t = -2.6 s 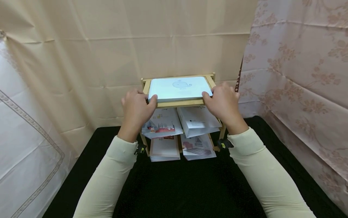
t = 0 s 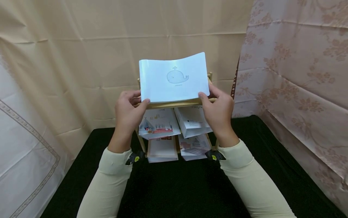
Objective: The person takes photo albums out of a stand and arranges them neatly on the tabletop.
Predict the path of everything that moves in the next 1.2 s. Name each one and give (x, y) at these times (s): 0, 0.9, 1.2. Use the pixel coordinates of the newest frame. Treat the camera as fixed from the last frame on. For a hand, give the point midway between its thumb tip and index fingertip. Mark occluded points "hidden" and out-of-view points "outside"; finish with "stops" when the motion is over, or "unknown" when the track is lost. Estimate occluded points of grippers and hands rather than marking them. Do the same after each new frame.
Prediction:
light blue whale photo album: (174, 79) (164, 82) (162, 84)
left hand: (147, 96) (134, 100) (132, 102)
right hand: (203, 87) (196, 96) (194, 98)

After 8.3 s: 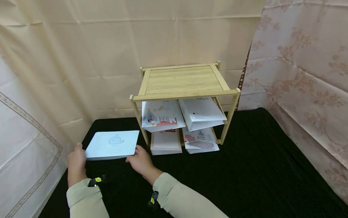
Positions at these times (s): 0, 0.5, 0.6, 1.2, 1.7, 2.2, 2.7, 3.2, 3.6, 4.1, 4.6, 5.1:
left hand: (78, 147) (80, 147) (81, 146) (91, 141) (95, 136) (105, 129) (119, 124) (128, 125) (136, 127) (139, 126) (139, 125) (141, 124)
right hand: (130, 152) (127, 155) (128, 155) (131, 155) (132, 153) (146, 146) (156, 142) (168, 134) (171, 131) (172, 131) (172, 131) (172, 135)

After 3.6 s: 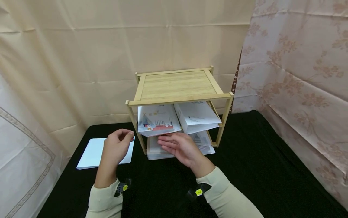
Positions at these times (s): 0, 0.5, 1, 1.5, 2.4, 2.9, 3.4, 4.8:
white photo album with tent illustration: (158, 119) (158, 119) (157, 120) (157, 122) (157, 125) (157, 127) (157, 130) (160, 137)
left hand: (133, 131) (135, 130) (135, 129) (138, 128) (140, 132) (139, 135) (138, 132) (144, 140)
right hand: (167, 135) (168, 134) (168, 135) (168, 138) (170, 142) (170, 143) (172, 148) (171, 143)

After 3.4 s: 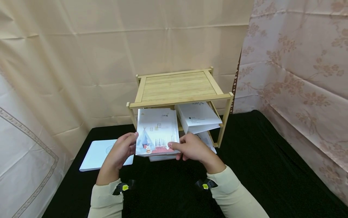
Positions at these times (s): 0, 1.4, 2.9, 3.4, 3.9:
white photo album with tent illustration: (158, 131) (161, 139) (151, 152) (139, 163) (127, 171)
left hand: (139, 133) (145, 141) (134, 153) (122, 165) (111, 173)
right hand: (173, 149) (172, 144) (163, 156) (151, 165) (141, 174)

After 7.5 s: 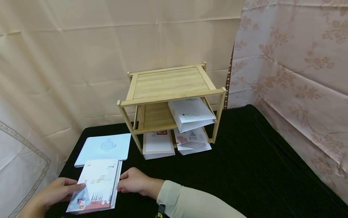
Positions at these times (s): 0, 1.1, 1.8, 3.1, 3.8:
left hand: (85, 185) (100, 154) (120, 136) (124, 129) (143, 128)
right hand: (118, 185) (131, 169) (148, 162) (186, 128) (203, 116)

